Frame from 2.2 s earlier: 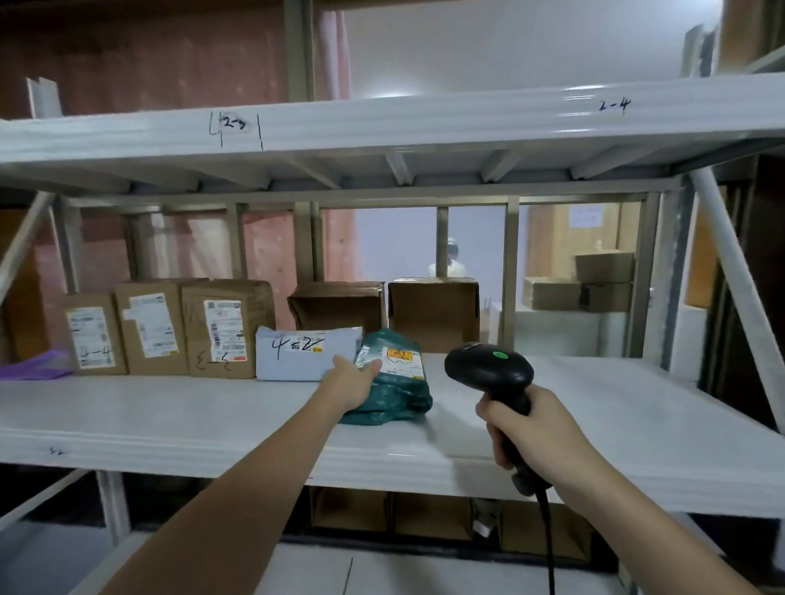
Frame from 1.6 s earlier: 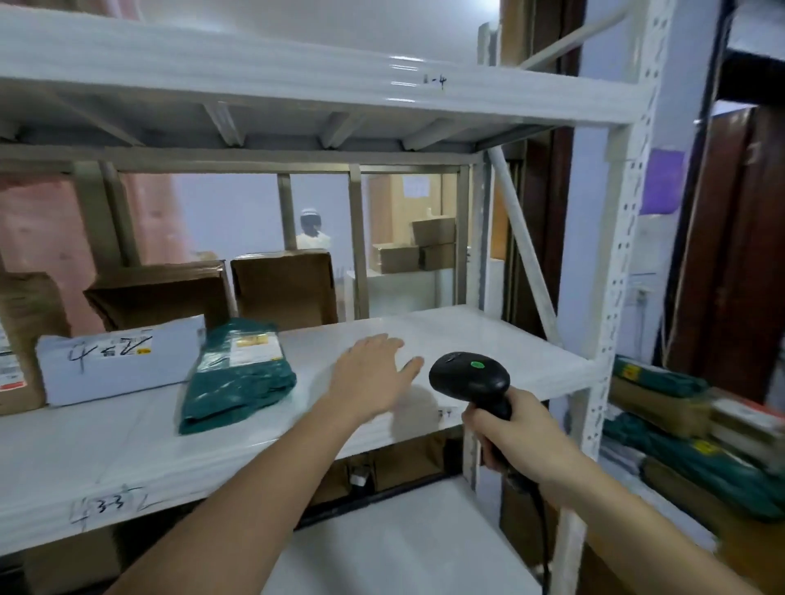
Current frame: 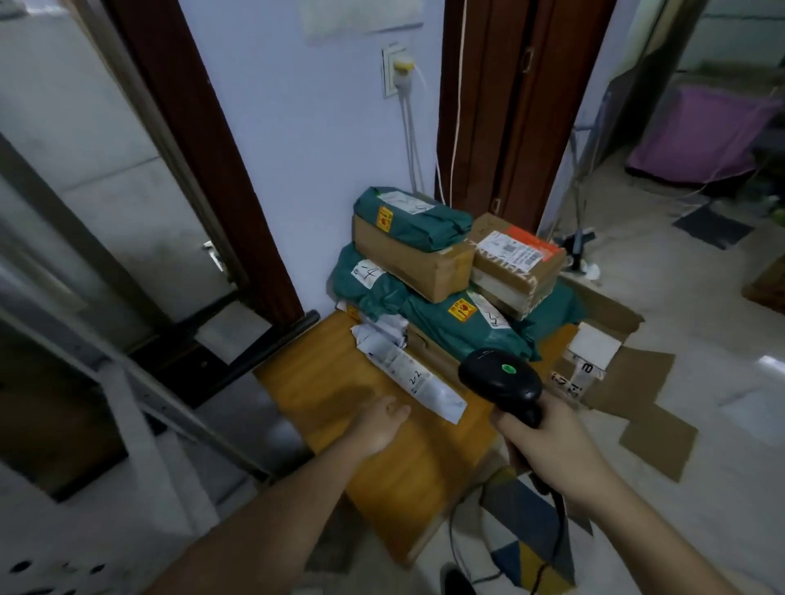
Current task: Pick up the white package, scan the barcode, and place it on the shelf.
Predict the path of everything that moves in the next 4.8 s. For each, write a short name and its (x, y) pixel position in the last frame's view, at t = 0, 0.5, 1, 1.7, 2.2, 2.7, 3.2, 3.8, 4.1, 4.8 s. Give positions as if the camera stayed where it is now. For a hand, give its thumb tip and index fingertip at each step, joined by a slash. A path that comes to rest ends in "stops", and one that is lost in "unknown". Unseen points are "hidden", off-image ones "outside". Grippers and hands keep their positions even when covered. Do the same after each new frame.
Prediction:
black handheld barcode scanner: (507, 388) (479, 357) (471, 350) (413, 350) (417, 406) (446, 505) outside hidden hidden hidden
long white package marked 2-2: (411, 374) (411, 374) (403, 377) (375, 370) (374, 401) (376, 470) outside hidden hidden hidden
right hand: (493, 415)/(506, 423) (483, 383)/(488, 380) (469, 372)/(475, 372) (416, 373)/(426, 377) (422, 442)/(425, 440) (448, 552)/(455, 547) outside unknown

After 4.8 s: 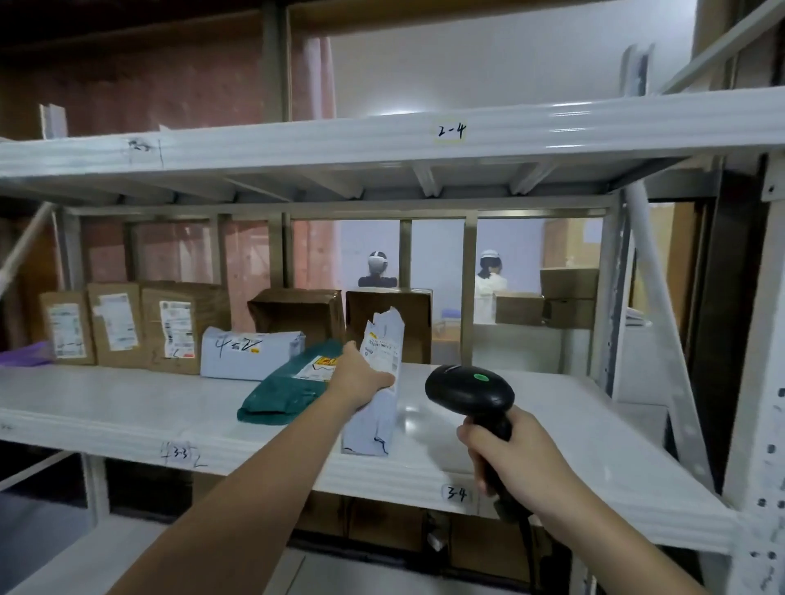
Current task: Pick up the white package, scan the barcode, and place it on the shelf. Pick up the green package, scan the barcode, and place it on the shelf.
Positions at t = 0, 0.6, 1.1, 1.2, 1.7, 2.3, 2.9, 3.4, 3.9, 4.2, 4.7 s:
black handheld barcode scanner: (477, 404) (454, 446) (639, 563) outside hidden outside outside outside outside outside outside
long white package marked 2-2: (378, 380) (365, 379) (362, 391) stops
left hand: (391, 384)/(363, 345) (375, 405)/(379, 399) (520, 446)/(513, 434) (611, 495)/(604, 473) outside outside outside outside outside outside outside
right hand: (465, 431)/(467, 436) (437, 477)/(445, 492) (608, 594)/outside outside unknown

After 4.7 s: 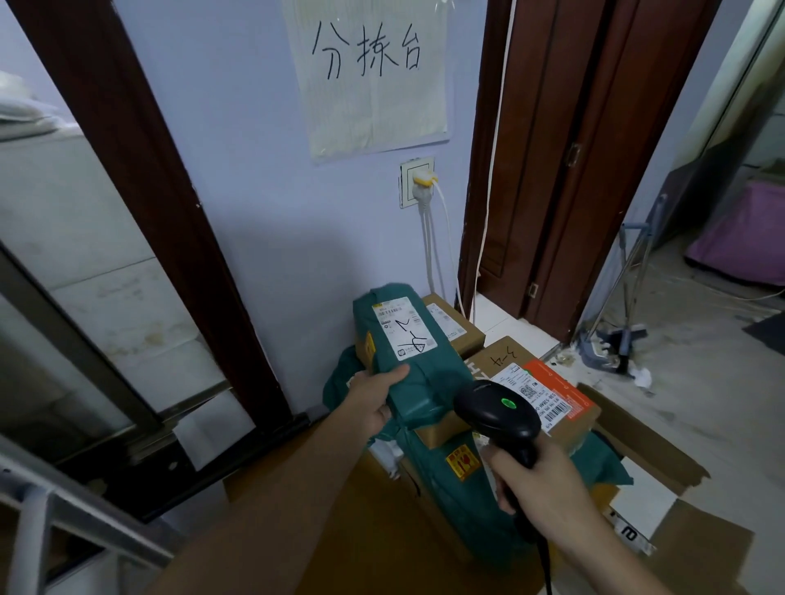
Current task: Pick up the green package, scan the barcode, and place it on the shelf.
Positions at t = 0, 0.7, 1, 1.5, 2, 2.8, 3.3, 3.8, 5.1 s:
black handheld barcode scanner: (503, 421) (475, 545) outside outside hidden hidden hidden hidden hidden
green package marked 2-4: (411, 352) (406, 457) (406, 520) outside outside hidden hidden hidden hidden
left hand: (412, 372)/(401, 372) (398, 542)/(378, 491) outside/(377, 564) outside unknown
right hand: (486, 455)/(494, 462) outside outside outside unknown

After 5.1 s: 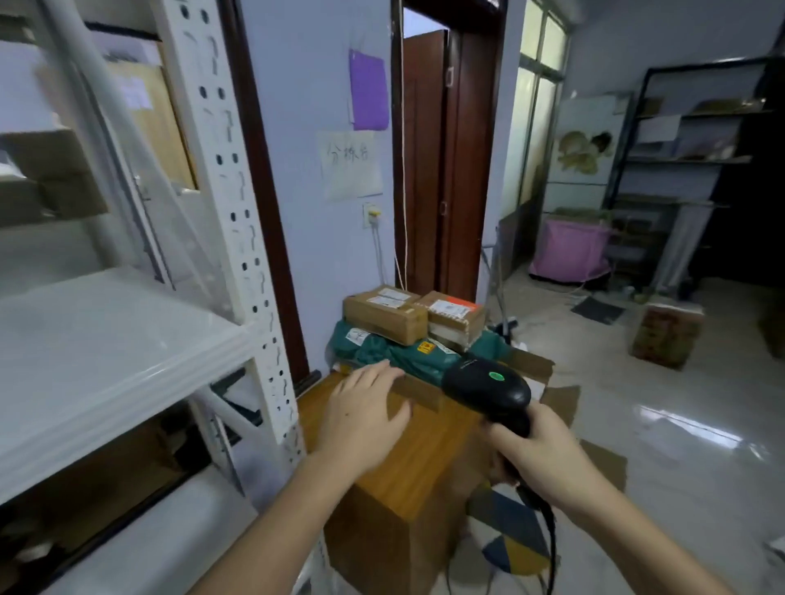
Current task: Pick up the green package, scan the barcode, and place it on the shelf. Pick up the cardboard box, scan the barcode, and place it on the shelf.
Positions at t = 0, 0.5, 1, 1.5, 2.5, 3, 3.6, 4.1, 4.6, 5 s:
black handheld barcode scanner: (492, 396) (526, 369) (472, 326) (452, 309) (424, 301) (435, 312) (461, 316) (474, 333) (458, 445) outside
long taped cardboard box: (384, 317) (384, 317) (384, 317) (384, 317) (377, 304) (381, 311) (403, 317) (421, 344) (390, 466) outside
left hand: (413, 392)/(406, 360) (452, 384)/(439, 371) (424, 347)/(412, 346) (406, 312)/(387, 332) (397, 328)/(371, 319) (403, 339)/(372, 333) (427, 354)/(390, 343) (445, 384)/(401, 384) (429, 545)/(364, 542) outside
right hand: (486, 427)/(487, 420) (525, 389)/(525, 384) (471, 342)/(471, 339) (447, 319)/(447, 314) (421, 311)/(423, 311) (433, 325)/(436, 324) (461, 331)/(464, 331) (475, 352)/(493, 355) (470, 492)/(462, 483) outside

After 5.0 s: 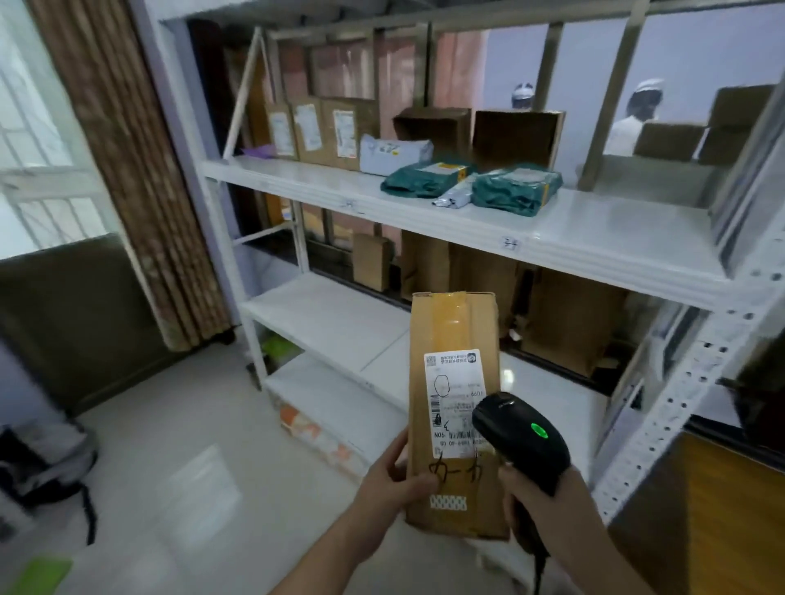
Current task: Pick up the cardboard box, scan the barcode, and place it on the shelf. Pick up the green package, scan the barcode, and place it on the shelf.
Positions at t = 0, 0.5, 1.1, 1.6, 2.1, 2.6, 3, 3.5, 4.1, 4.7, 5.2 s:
black handheld barcode scanner: (525, 444) (328, 330) (238, 277) (228, 251) (256, 243) (259, 247) (260, 255) (269, 247) (253, 309) (322, 399) (474, 472)
long taped cardboard box: (456, 412) (288, 321) (205, 268) (210, 248) (239, 231) (257, 244) (266, 251) (235, 220) hidden hidden hidden
left hand: (436, 484)/(418, 434) (284, 360)/(278, 350) (209, 298)/(204, 299) (214, 278)/(211, 281) (244, 255)/(248, 264) (270, 266)/(270, 273) (276, 273)/(274, 279) (301, 264)/(318, 262) (321, 321)/(355, 318) (412, 405)/(459, 407) (557, 472)/(619, 478)
right hand: (494, 475)/(502, 500) (316, 353)/(319, 363) (232, 294)/(232, 294) (220, 263)/(221, 262) (247, 253)/(250, 248) (249, 256)/(254, 247) (251, 263)/(257, 255) (260, 255)/(262, 252) (250, 319)/(253, 311) (314, 407)/(312, 396) (454, 467)/(465, 460)

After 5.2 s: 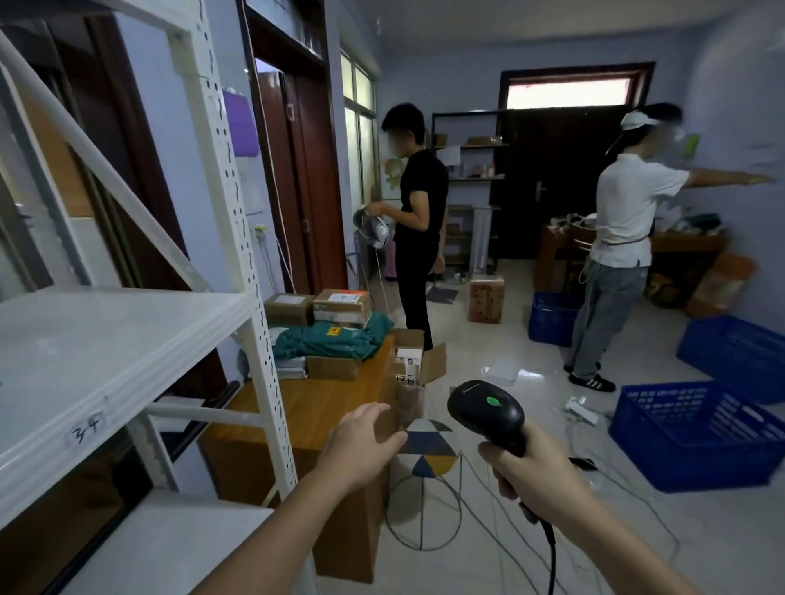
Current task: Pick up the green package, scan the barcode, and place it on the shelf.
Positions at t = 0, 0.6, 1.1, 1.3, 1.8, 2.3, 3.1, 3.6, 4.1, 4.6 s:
black handheld barcode scanner: (491, 418) (453, 317) (424, 283) (416, 278) (396, 278) (377, 293) (380, 303) (377, 307) (379, 303) (383, 300)
green package marked 3-2: (337, 340) (337, 340) (337, 340) (337, 340) (337, 340) (337, 340) (340, 336) (347, 345) (350, 338) (351, 330)
left hand: (405, 423)/(391, 394) (399, 345)/(388, 328) (381, 310)/(371, 301) (378, 306)/(367, 300) (366, 314)/(352, 315) (349, 324)/(340, 343) (344, 331)/(348, 346) (351, 344)/(350, 356) (367, 335)/(360, 343) (372, 328)/(361, 335)
right hand: (483, 445)/(480, 432) (449, 336)/(446, 324) (425, 297)/(421, 291) (417, 290)/(414, 285) (398, 288)/(395, 282) (379, 301)/(379, 299) (384, 310)/(383, 308) (382, 314)/(379, 313) (383, 310)/(386, 307) (387, 308)/(389, 303)

